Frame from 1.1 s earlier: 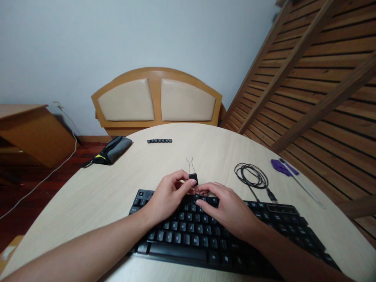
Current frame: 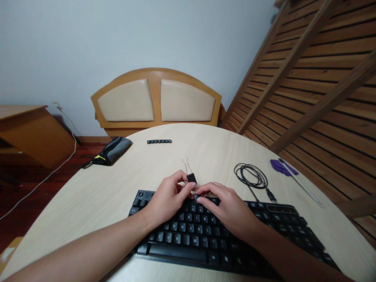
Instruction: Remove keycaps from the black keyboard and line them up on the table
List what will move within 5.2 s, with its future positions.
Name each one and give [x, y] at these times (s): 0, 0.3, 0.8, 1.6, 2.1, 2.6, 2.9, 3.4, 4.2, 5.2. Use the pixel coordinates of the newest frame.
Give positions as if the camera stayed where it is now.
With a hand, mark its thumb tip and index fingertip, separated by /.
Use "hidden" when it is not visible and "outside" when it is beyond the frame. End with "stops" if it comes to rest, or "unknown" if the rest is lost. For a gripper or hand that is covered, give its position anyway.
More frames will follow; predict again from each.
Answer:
black wire keycap puller: [192, 179] [190, 178] [191, 179] [188, 176] [182, 178] [180, 177] [179, 175] [179, 175] [178, 174] [183, 175]
black keycap: [196, 197] [197, 197] [197, 199] [199, 196] [199, 190] [189, 154] [179, 144] [175, 140] stops
left hand: [197, 184]/[191, 187] [197, 183]/[191, 186] [196, 183]/[191, 187] [194, 179]/[189, 186] [186, 181]/[183, 186] [184, 179]/[181, 182] [182, 178]/[179, 181] [182, 176]/[179, 181] [183, 176]/[179, 180] [191, 175]/[188, 181]
right hand: [199, 197]/[196, 196] [198, 200]/[195, 195] [198, 203]/[195, 198] [198, 200]/[196, 193] [198, 192]/[196, 184] [190, 156]/[187, 153] [178, 146]/[180, 143] [175, 143]/[176, 139] [176, 143]/[178, 138] [204, 197]/[202, 199]

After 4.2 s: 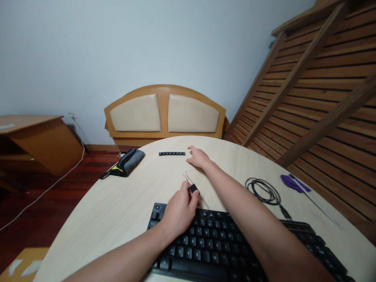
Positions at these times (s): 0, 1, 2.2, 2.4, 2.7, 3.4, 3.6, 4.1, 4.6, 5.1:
black wire keycap puller: [193, 188] [199, 189] [202, 191] [207, 198] [213, 205] [208, 195] stops
left hand: [198, 191]/[194, 195] [206, 190]/[204, 195] [208, 195]/[207, 202] [211, 201]/[209, 209] [215, 209]/[210, 215] [211, 200]/[209, 208] [211, 197]/[208, 205] [212, 198]/[210, 205] [211, 200]/[208, 207] [212, 201]/[206, 208]
right hand: [186, 156]/[188, 151] [220, 213]/[217, 214] [215, 218]/[211, 210] [215, 217]/[212, 213] [215, 216]/[214, 216] [214, 214]/[211, 214] [214, 214]/[210, 213] [216, 217]/[212, 210] [217, 218]/[214, 208] [216, 219]/[212, 213]

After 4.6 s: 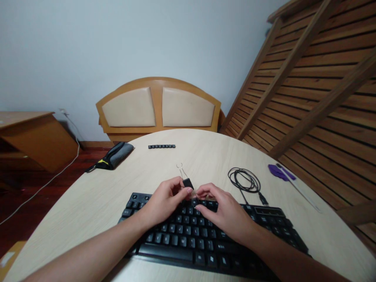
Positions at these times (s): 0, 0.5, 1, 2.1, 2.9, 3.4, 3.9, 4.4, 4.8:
black keycap: [196, 201] [196, 203] [195, 205] [198, 194] [198, 169] [183, 150] [178, 146] stops
right hand: [198, 205]/[195, 197] [196, 207]/[193, 201] [196, 207]/[192, 206] [201, 197]/[196, 192] [200, 172]/[198, 169] [184, 152]/[185, 148] [179, 147]/[180, 144] stops

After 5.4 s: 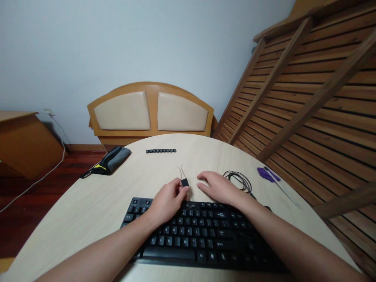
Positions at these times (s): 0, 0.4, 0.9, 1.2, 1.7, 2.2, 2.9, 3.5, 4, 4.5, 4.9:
black wire keycap puller: [185, 183] [186, 183] [191, 186] [185, 182] [187, 184] [190, 188] [191, 191] [194, 196] [194, 197] [192, 193] [193, 193]
left hand: [188, 187]/[186, 194] [190, 188]/[187, 194] [195, 190]/[194, 194] [191, 186]/[188, 191] [193, 188]/[191, 192] [194, 192]/[193, 199] [195, 195]/[192, 203] [198, 201]/[193, 206] [198, 202]/[194, 206] [196, 198]/[193, 203] [196, 197]/[197, 204]
right hand: [198, 183]/[197, 179] [211, 210]/[208, 206] [205, 208]/[201, 205] [202, 208]/[202, 207] [202, 207]/[199, 206] stops

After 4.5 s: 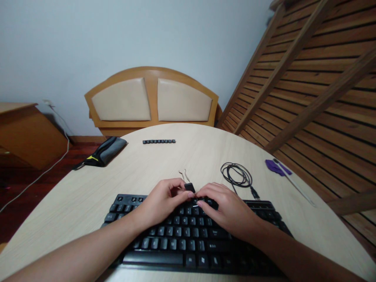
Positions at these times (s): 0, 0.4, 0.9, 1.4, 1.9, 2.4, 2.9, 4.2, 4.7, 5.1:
black wire keycap puller: [189, 188] [190, 187] [191, 189] [191, 187] [187, 182] [188, 185] [187, 183] [183, 176] stops
black keycap: hidden hidden hidden [195, 200] [196, 200] [197, 201] [197, 204] [201, 192] [201, 178] [193, 149]
left hand: [194, 194]/[191, 198] [194, 193]/[194, 201] [194, 193]/[192, 201] [194, 191]/[192, 198] [191, 186]/[191, 194] [193, 188]/[192, 194] [193, 188]/[190, 196] [188, 181]/[185, 187] stops
right hand: [200, 202]/[196, 201] [200, 202]/[196, 201] [199, 204]/[197, 201] [198, 203]/[196, 202] [198, 201]/[195, 200] [199, 205]/[195, 198] [199, 209]/[197, 202] [202, 195]/[197, 188] [202, 180]/[199, 175] [195, 151]/[194, 149]

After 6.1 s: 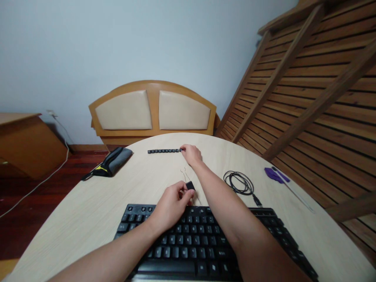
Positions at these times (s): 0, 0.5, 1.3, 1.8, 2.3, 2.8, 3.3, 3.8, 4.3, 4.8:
black wire keycap puller: [190, 186] [190, 186] [190, 186] [190, 186] [197, 188] [192, 188] [194, 190] [195, 192] [201, 202] [200, 197]
left hand: [195, 190]/[192, 196] [195, 190]/[192, 196] [195, 190]/[192, 197] [195, 190]/[192, 198] [200, 192]/[197, 198] [198, 192]/[197, 201] [199, 194]/[197, 202] [200, 196]/[198, 204] [205, 206]/[202, 211] [203, 202]/[201, 208]
right hand: [181, 151]/[182, 149] [180, 151]/[181, 148] [194, 169]/[193, 159] [213, 212]/[211, 210] [206, 212]/[203, 210] [210, 211]/[205, 209] [211, 211]/[206, 208] [211, 211]/[205, 209] [210, 211]/[205, 209] [208, 213]/[205, 210]

